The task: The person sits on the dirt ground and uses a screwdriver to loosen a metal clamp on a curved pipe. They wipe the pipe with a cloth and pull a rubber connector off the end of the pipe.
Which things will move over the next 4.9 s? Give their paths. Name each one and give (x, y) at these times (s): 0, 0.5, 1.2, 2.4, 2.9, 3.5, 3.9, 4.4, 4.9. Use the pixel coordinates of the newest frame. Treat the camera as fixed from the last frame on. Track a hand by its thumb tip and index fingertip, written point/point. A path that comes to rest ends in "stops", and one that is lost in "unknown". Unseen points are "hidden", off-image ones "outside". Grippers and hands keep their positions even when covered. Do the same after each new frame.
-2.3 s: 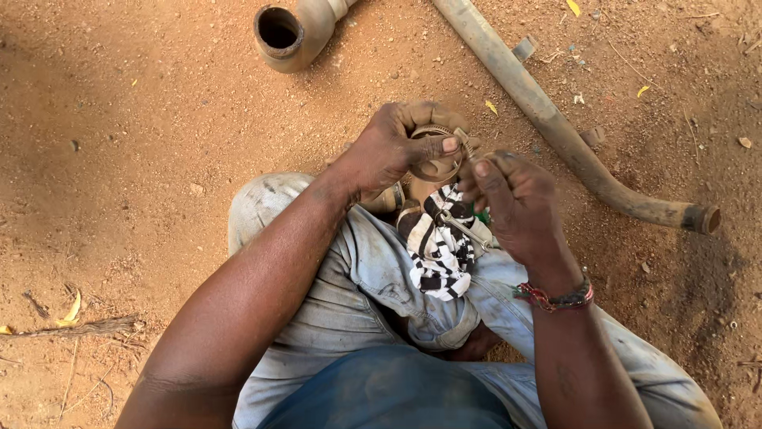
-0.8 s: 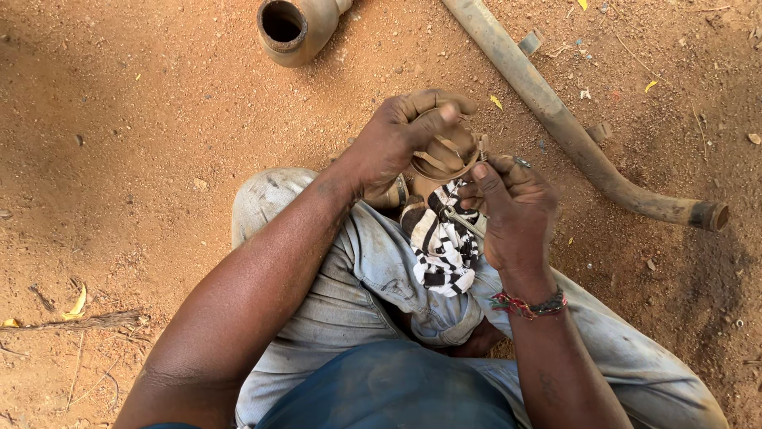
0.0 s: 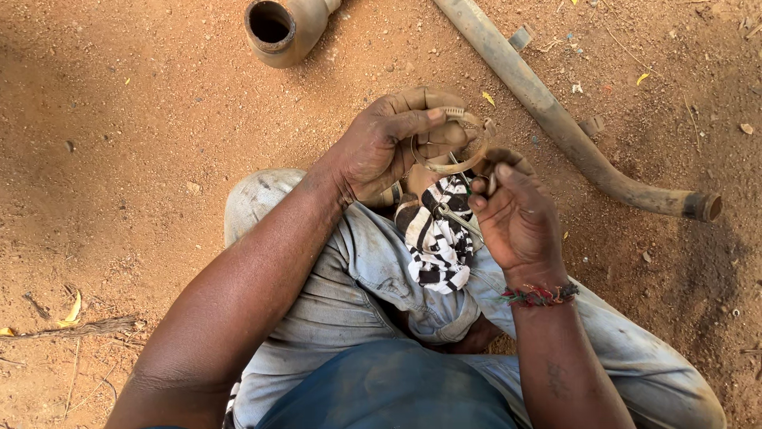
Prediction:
metal hose clamp: (452, 142) (451, 165) (466, 150) (467, 152) (471, 140) (466, 140) (440, 112) stops
left hand: (435, 114)/(458, 103) (454, 152)/(464, 141) (471, 191)/(482, 112) (468, 187)/(485, 126) (472, 173)/(495, 124) (477, 170)/(494, 117) (464, 137)/(455, 93) (456, 133)/(441, 94) (462, 133)/(438, 95)
right hand: (506, 170)/(495, 157) (475, 175)/(469, 164) (480, 172)/(477, 163) (483, 175)/(474, 169) (492, 174)/(483, 159) (504, 159)/(489, 156) (507, 181)/(508, 169) (477, 127)/(481, 117) (463, 122)/(468, 114)

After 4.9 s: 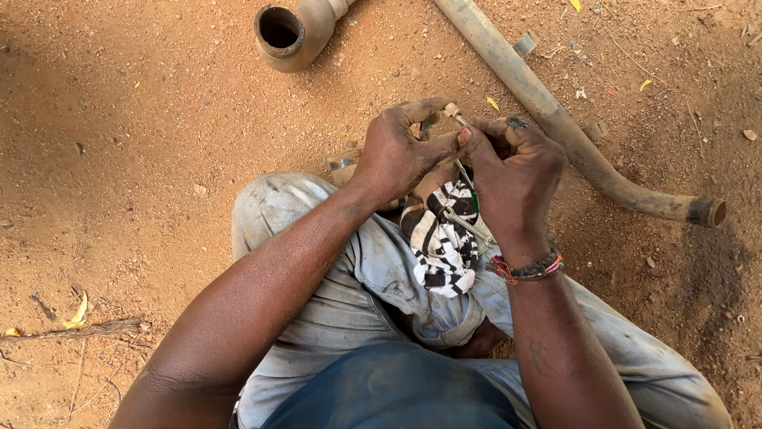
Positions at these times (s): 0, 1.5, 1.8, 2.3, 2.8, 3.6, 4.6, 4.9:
metal hose clamp: (439, 120) (446, 124) (449, 126) (451, 127) (447, 125) (451, 127) stops
left hand: (466, 140)/(442, 101) (459, 147)/(451, 96) (458, 150)/(453, 99) stops
right hand: (468, 129)/(472, 121) (469, 134)/(476, 135) (470, 136)/(476, 136) (469, 141)/(483, 132) (469, 138)/(473, 135) (480, 131)/(478, 148) (466, 141)/(479, 129) (474, 135)/(475, 140)

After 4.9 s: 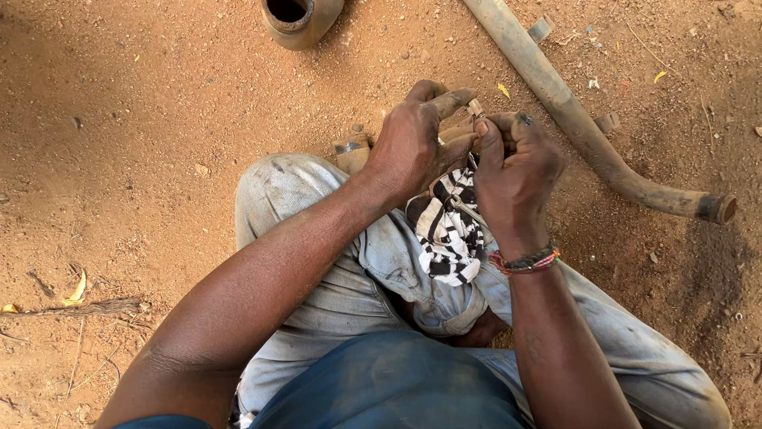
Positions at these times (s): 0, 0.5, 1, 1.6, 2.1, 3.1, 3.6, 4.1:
metal hose clamp: (464, 118) (465, 120) (469, 122) (467, 122) (465, 121) (446, 92) (442, 86) (442, 84)
green-handled screwdriver: (481, 183) (481, 183) (481, 183) (481, 183) (481, 183) (518, 168) (523, 167) (524, 166)
left hand: (468, 142)/(467, 90) (473, 140)/(469, 91) (472, 144)/(471, 94) (477, 145)/(472, 95) (471, 146)/(469, 93) (466, 117)/(449, 69) (461, 113)/(441, 65) (463, 109)/(442, 64)
right hand: (486, 123)/(487, 129) (476, 126)/(489, 126) (500, 114)/(498, 133) (483, 118)/(492, 137) (496, 107)/(494, 145) (523, 184)/(536, 174) stops

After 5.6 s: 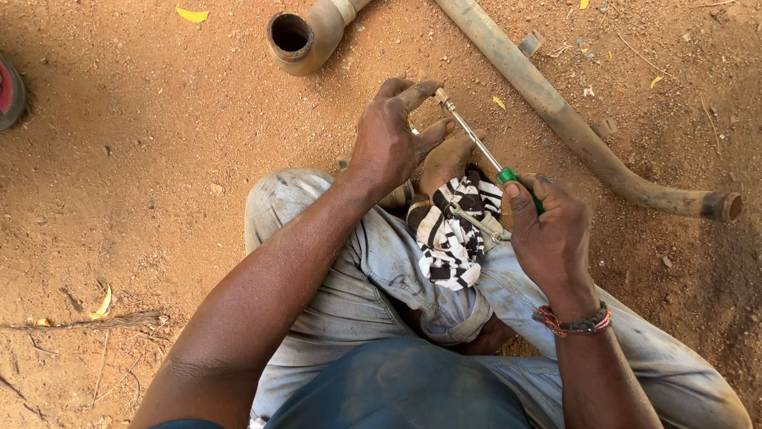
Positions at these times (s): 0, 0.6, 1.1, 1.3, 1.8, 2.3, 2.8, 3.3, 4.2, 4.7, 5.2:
metal hose clamp: (433, 104) (433, 97) (437, 96) (429, 77) (427, 86) (426, 95) (424, 103) (422, 102) (415, 107) hidden hidden
green-handled screwdriver: (501, 172) (498, 170) (497, 168) (497, 163) (484, 154) (469, 191) (481, 186) (475, 193) (468, 191) stops
left hand: (449, 128)/(432, 84) (444, 124)/(430, 78) (446, 123)/(436, 82) (451, 114)/(433, 81) (441, 51)/(420, 90) (437, 76)/(419, 106) (429, 64)/(410, 110) (424, 63)/(407, 111) (418, 66)/(405, 107) (419, 68)/(408, 109) (426, 71)/(412, 108)
right hand: (511, 185)/(509, 188) (502, 188)/(517, 178) (500, 183)/(503, 174) (499, 178)/(517, 172) (492, 178)/(504, 183) (475, 207)/(467, 192) (484, 198)/(491, 180) (477, 206)/(483, 184) (474, 211)/(473, 190) (482, 204)/(464, 206) (473, 213)/(465, 208)

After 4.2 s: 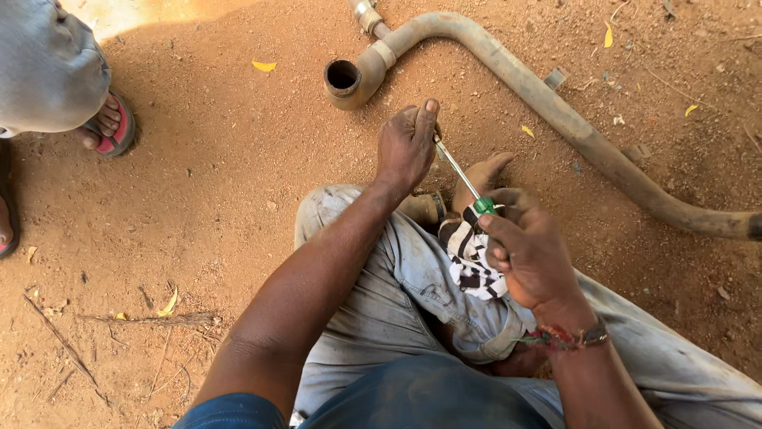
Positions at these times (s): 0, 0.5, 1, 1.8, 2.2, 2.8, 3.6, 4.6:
green-handled screwdriver: (480, 201) (475, 207) (480, 209) (488, 207) (485, 205) (487, 206) (482, 213) (493, 209)
left hand: (434, 100)/(427, 136) (435, 101)/(429, 136) (440, 103)/(433, 136) (449, 109)/(439, 144) (434, 100)/(437, 130) (437, 99)/(434, 126) (441, 103)/(437, 129) (445, 108)/(439, 135)
right hand: (484, 216)/(485, 201) (494, 213)/(480, 218) (487, 223)/(481, 220) (493, 215)/(486, 221) (497, 212)/(487, 231) (483, 232)/(502, 223) (497, 216)/(480, 228) (492, 225)/(505, 208)

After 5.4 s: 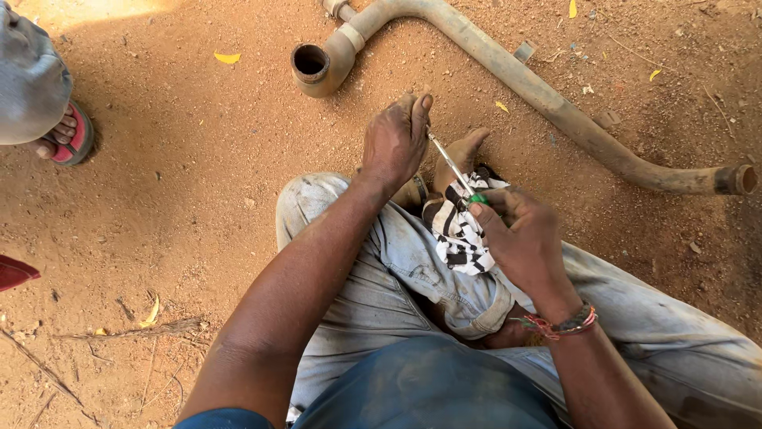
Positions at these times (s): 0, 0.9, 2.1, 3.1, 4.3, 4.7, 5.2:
metal hose clamp: hidden hidden (439, 141) (401, 113) (476, 173) (513, 168) (539, 159)
green-handled screwdriver: (474, 195) (473, 201) (511, 188) (481, 225) (487, 234) stops
short rubber hose connector: (407, 193) (407, 193) (407, 193) (407, 193) (407, 187) (406, 185) (445, 145)
left hand: (427, 96)/(420, 123) (437, 103)/(421, 124) (435, 113)/(439, 116) (403, 95)/(404, 86) (403, 179)/(403, 161) (407, 187)/(406, 168) (447, 155)/(437, 130)
right hand: (472, 208)/(475, 202) (477, 206)/(470, 203) (500, 201)/(501, 190) (476, 236)/(479, 210) (502, 185)/(496, 161) (523, 188)/(521, 170) (537, 186)/(538, 178)

